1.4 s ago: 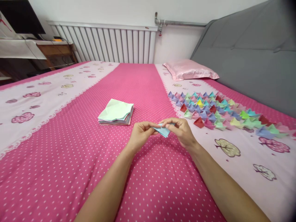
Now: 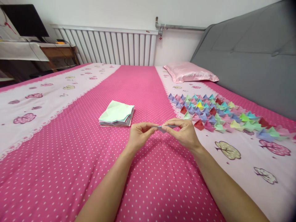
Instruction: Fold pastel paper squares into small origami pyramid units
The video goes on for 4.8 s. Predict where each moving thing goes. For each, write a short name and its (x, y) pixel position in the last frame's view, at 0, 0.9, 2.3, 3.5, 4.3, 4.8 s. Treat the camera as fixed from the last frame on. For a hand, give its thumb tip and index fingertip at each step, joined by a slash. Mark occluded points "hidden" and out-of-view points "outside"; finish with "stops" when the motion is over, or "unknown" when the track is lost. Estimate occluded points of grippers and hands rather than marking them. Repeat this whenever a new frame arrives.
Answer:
light blue origami paper: (161, 129) (159, 130) (160, 129) (163, 121) (162, 124) (161, 124)
left hand: (159, 129)/(159, 127) (150, 127)/(150, 128) (161, 130)/(161, 129) (161, 127)/(162, 126) (165, 130)/(163, 122) (163, 129)/(162, 123)
right hand: (163, 127)/(162, 127) (164, 128)/(164, 129) (166, 127)/(164, 127) (164, 122)/(160, 118) (163, 121)/(156, 118) (163, 122)/(155, 123)

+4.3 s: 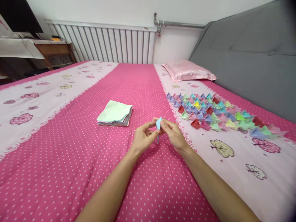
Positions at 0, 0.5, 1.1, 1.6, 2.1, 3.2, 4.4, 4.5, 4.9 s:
light blue origami paper: (159, 125) (158, 124) (158, 125) (159, 129) (151, 126) (157, 131) (161, 137) (161, 137) (153, 125)
left hand: (162, 130)/(160, 122) (160, 130)/(159, 123) (158, 136)/(158, 119) (160, 136)/(164, 131) (153, 125)/(156, 120) (163, 132)/(161, 134) (164, 136)/(159, 143) (165, 138)/(161, 143) (159, 128)/(158, 125)
right hand: (160, 122)/(153, 118) (160, 122)/(152, 123) (159, 128)/(155, 117) (161, 130)/(152, 122) (161, 128)/(151, 121) (159, 126)/(158, 126) (157, 128)/(156, 130) (157, 128)/(156, 130) (157, 126)/(157, 120)

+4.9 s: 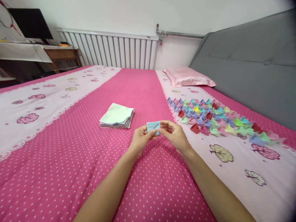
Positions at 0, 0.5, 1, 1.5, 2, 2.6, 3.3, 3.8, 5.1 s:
light blue origami paper: (154, 128) (155, 127) (156, 130) (158, 130) (158, 129) (161, 132) (161, 134) (157, 127) (156, 126)
left hand: (159, 131)/(159, 128) (159, 130)/(160, 126) (157, 130)/(157, 129) (160, 133)/(157, 129) (157, 131)/(157, 127) (158, 131)/(160, 130) (160, 133)/(160, 133) (152, 126)/(154, 127) (157, 130)/(155, 119)
right hand: (158, 129)/(158, 123) (159, 129)/(160, 128) (159, 130)/(160, 129) (161, 130)/(158, 125) (161, 129)/(160, 124) (161, 129)/(160, 129) (161, 131)/(160, 132) (160, 129)/(160, 129) (161, 125)/(160, 126)

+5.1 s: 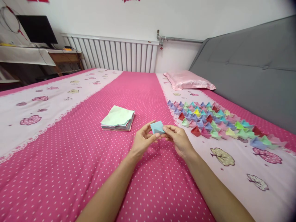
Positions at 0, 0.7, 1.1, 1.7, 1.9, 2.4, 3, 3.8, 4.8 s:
light blue origami paper: (157, 128) (153, 139) (154, 142) (153, 143) (154, 144) (155, 144) (155, 143) (155, 143) (157, 135)
left hand: (158, 132)/(156, 122) (153, 131)/(155, 135) (154, 133)/(155, 140) (148, 139)/(150, 138) (150, 144)/(153, 144) (150, 146)/(154, 146) (150, 141)/(151, 145) (149, 139)/(148, 145) (157, 133)/(154, 138)
right hand: (162, 127)/(161, 128) (161, 139)/(154, 135) (161, 144)/(153, 140) (156, 144)/(151, 144) (157, 145)/(153, 144) (160, 144)/(157, 145) (159, 142)/(158, 145) (159, 142)/(158, 142) (158, 134)/(160, 137)

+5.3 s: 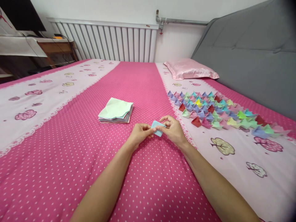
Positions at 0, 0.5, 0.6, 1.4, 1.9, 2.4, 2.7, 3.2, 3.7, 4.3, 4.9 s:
light blue origami paper: (158, 128) (156, 128) (156, 128) (160, 131) (158, 129) (158, 132) (158, 135) (158, 121) (155, 124) (157, 122) (156, 121)
left hand: (159, 129)/(155, 133) (156, 125)/(154, 130) (156, 124)/(154, 130) (159, 132)/(156, 132) (152, 129)/(153, 130) (151, 130)/(153, 131) (149, 133)/(152, 136) (157, 129)/(155, 126) (154, 126)/(153, 130) (157, 127)/(155, 122) (155, 122)/(155, 123)
right hand: (156, 126)/(160, 122) (158, 124)/(157, 119) (159, 124)/(157, 118) (159, 128)/(157, 122) (158, 126)/(157, 122) (158, 128)/(156, 125) (157, 131)/(156, 129) (159, 123)/(161, 121) (156, 125)/(155, 124) (159, 123)/(156, 120) (159, 121)/(156, 124)

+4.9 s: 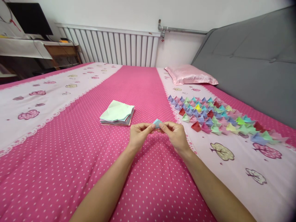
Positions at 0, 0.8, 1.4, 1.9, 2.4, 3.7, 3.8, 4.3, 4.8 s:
light blue origami paper: (157, 124) (157, 124) (155, 128) (158, 129) (159, 128) (155, 124) (155, 124) (155, 129) (156, 130)
left hand: (156, 126)/(156, 126) (158, 127)/(158, 124) (156, 126)/(155, 130) (155, 123)/(156, 131) (156, 127)/(156, 132) (157, 127)/(157, 120) (157, 128)/(157, 121) (152, 132)/(159, 124) (154, 131)/(160, 127)
right hand: (160, 124)/(157, 127) (159, 125)/(163, 123) (157, 127)/(157, 122) (159, 126)/(159, 126) (160, 125)/(160, 125) (155, 130)/(151, 121) (155, 130)/(151, 121) (158, 131)/(154, 124) (158, 131)/(156, 124)

